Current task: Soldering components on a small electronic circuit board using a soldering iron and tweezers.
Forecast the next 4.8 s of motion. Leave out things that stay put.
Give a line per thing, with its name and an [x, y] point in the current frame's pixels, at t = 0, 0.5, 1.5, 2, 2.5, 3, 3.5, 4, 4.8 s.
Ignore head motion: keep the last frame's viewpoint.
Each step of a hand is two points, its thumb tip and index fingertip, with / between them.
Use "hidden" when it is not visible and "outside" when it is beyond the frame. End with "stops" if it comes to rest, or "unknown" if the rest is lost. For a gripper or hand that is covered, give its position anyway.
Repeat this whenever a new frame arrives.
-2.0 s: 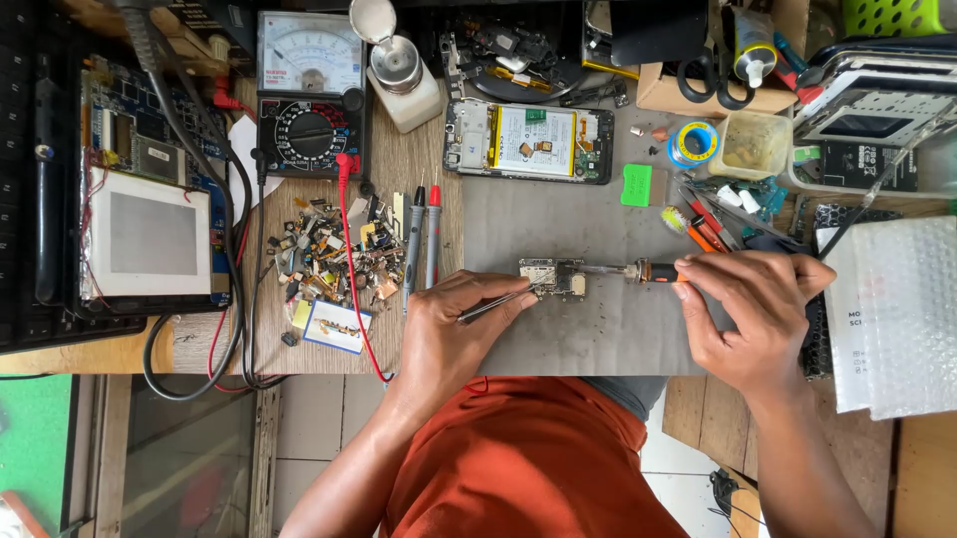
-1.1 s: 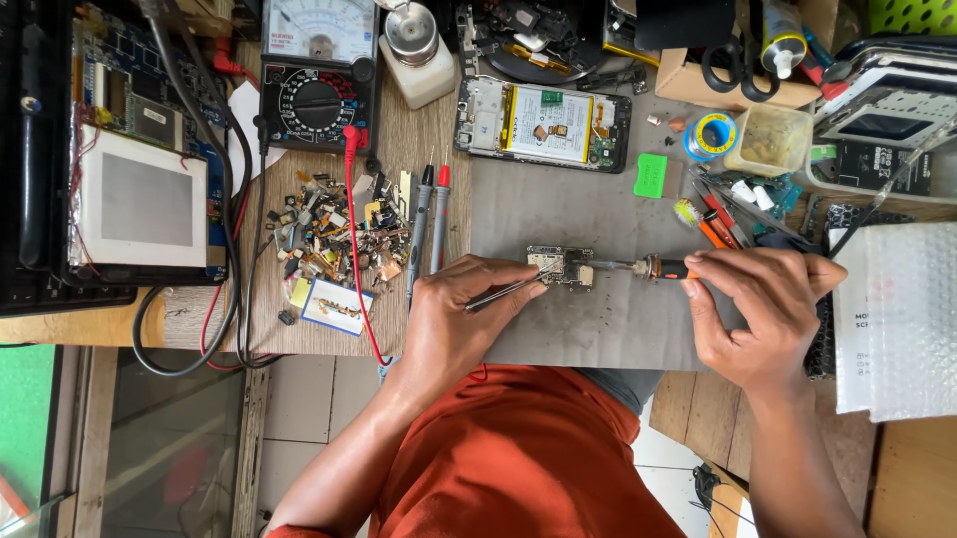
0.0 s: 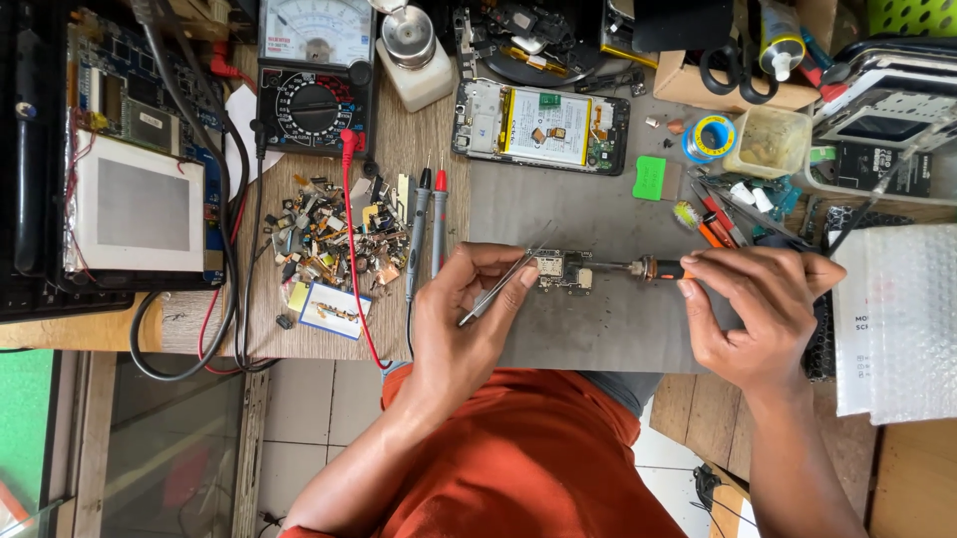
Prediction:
curved metal tweezers: [499, 285] [490, 268] [505, 273] [505, 274] [506, 277] [508, 289] stops
left hand: [530, 276]/[524, 260] [514, 261]/[507, 247] [529, 267]/[520, 260] [529, 269]/[518, 259] [533, 270]/[523, 260] [543, 285]/[538, 270] stops
right hand: [688, 267]/[684, 267] [686, 267]/[684, 265] [686, 258]/[681, 257] [683, 261]/[680, 260] [688, 263]/[685, 262] [693, 264]/[687, 263] [701, 264]/[694, 265] stops

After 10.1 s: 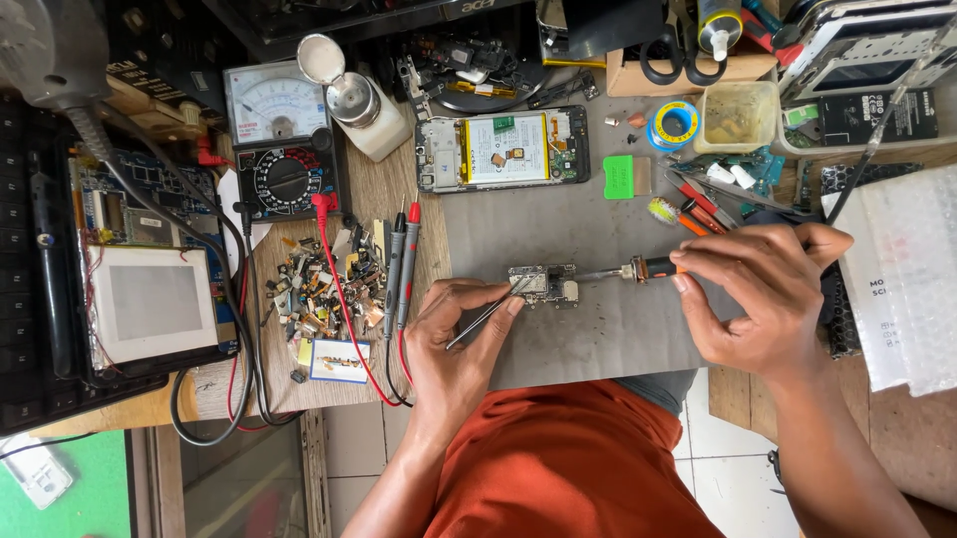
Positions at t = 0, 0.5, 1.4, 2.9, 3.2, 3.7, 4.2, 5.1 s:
left hand: [515, 303]/[510, 293] [516, 302]/[511, 293] [517, 304]/[511, 293] [516, 303]/[511, 292] [517, 304]/[511, 293] [517, 304]/[511, 293] [517, 303]/[512, 291] [538, 319]/[521, 284]

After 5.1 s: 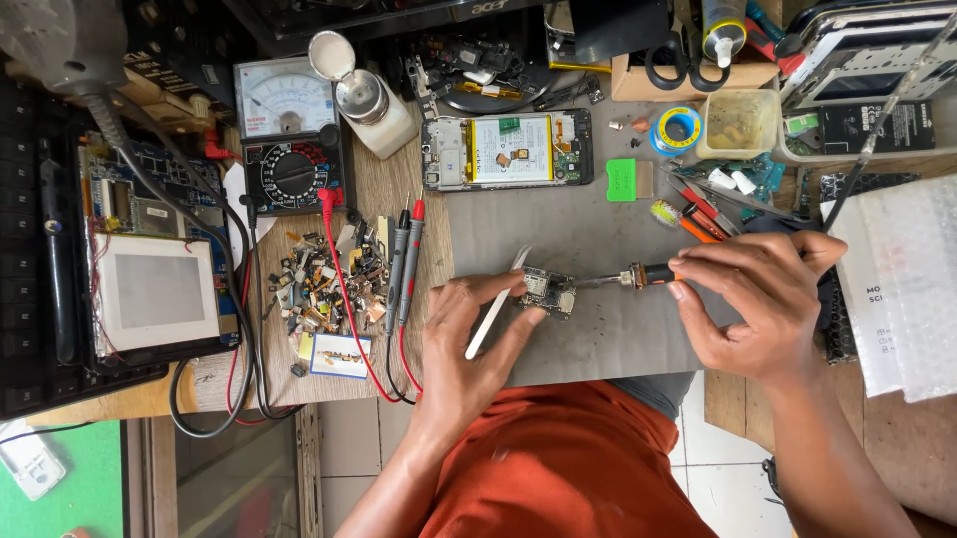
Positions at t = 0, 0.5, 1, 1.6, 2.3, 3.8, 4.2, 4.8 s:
curved metal tweezers: [496, 305] [517, 299] [516, 296] [509, 298] [491, 308] stops
left hand: [539, 317]/[523, 282] [560, 313]/[528, 272] [558, 317]/[526, 271] [549, 318]/[523, 269] [520, 307]/[509, 288] [505, 300]/[501, 281] stops

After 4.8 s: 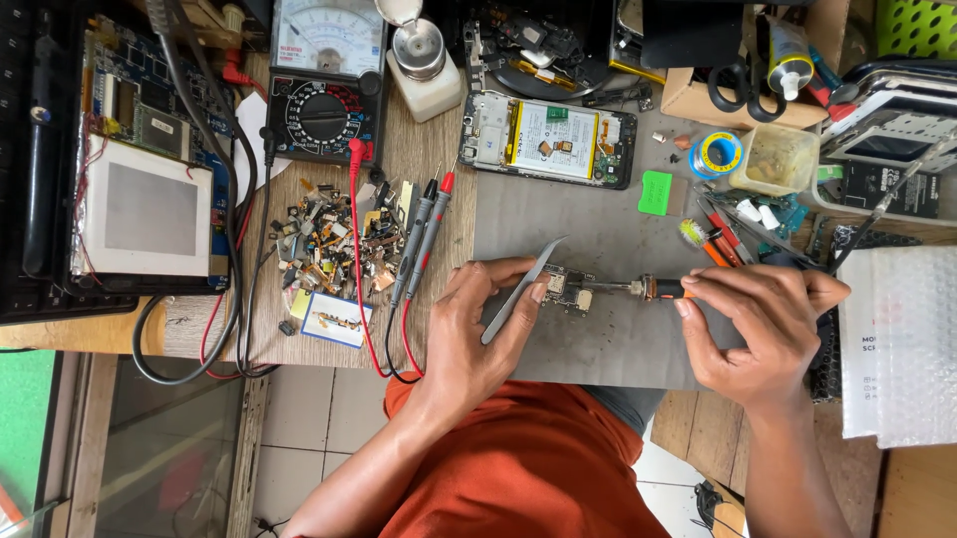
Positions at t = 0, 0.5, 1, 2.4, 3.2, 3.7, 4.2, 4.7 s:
curved metal tweezers: [516, 291] [517, 290] [517, 290] [536, 292] [519, 291] [520, 292] [522, 289] [527, 286]
left hand: [537, 291]/[536, 276] [538, 290]/[536, 273] [538, 290]/[536, 273] [565, 312]/[546, 261] [537, 292]/[537, 277] [539, 292]/[537, 274] [541, 292]/[539, 271] [546, 288]/[537, 265]

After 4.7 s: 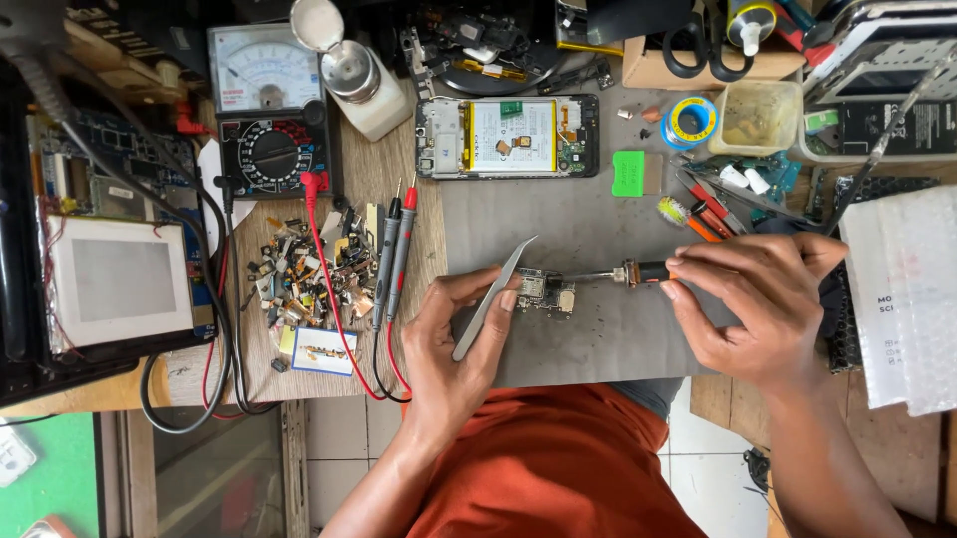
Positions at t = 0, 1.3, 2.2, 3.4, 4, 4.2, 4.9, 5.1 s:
soldering iron: [656, 272] [662, 268] [670, 268] [678, 260] [668, 274] stops
curved metal tweezers: [490, 299] [488, 293] [491, 290] [513, 273] [488, 261] [472, 263] [468, 315] [470, 338]
left hand: [509, 299]/[500, 275] [507, 295]/[493, 269] [507, 291]/[498, 268] [549, 314]/[522, 257] [526, 305]/[498, 260] [536, 321]/[470, 240] [487, 307]/[490, 284] [496, 315]/[506, 309]
right hand: [664, 271]/[674, 273] [671, 267]/[679, 270] [683, 264]/[688, 268] [687, 261]/[698, 258] [678, 268]/[686, 269] [672, 270]/[680, 269] stops

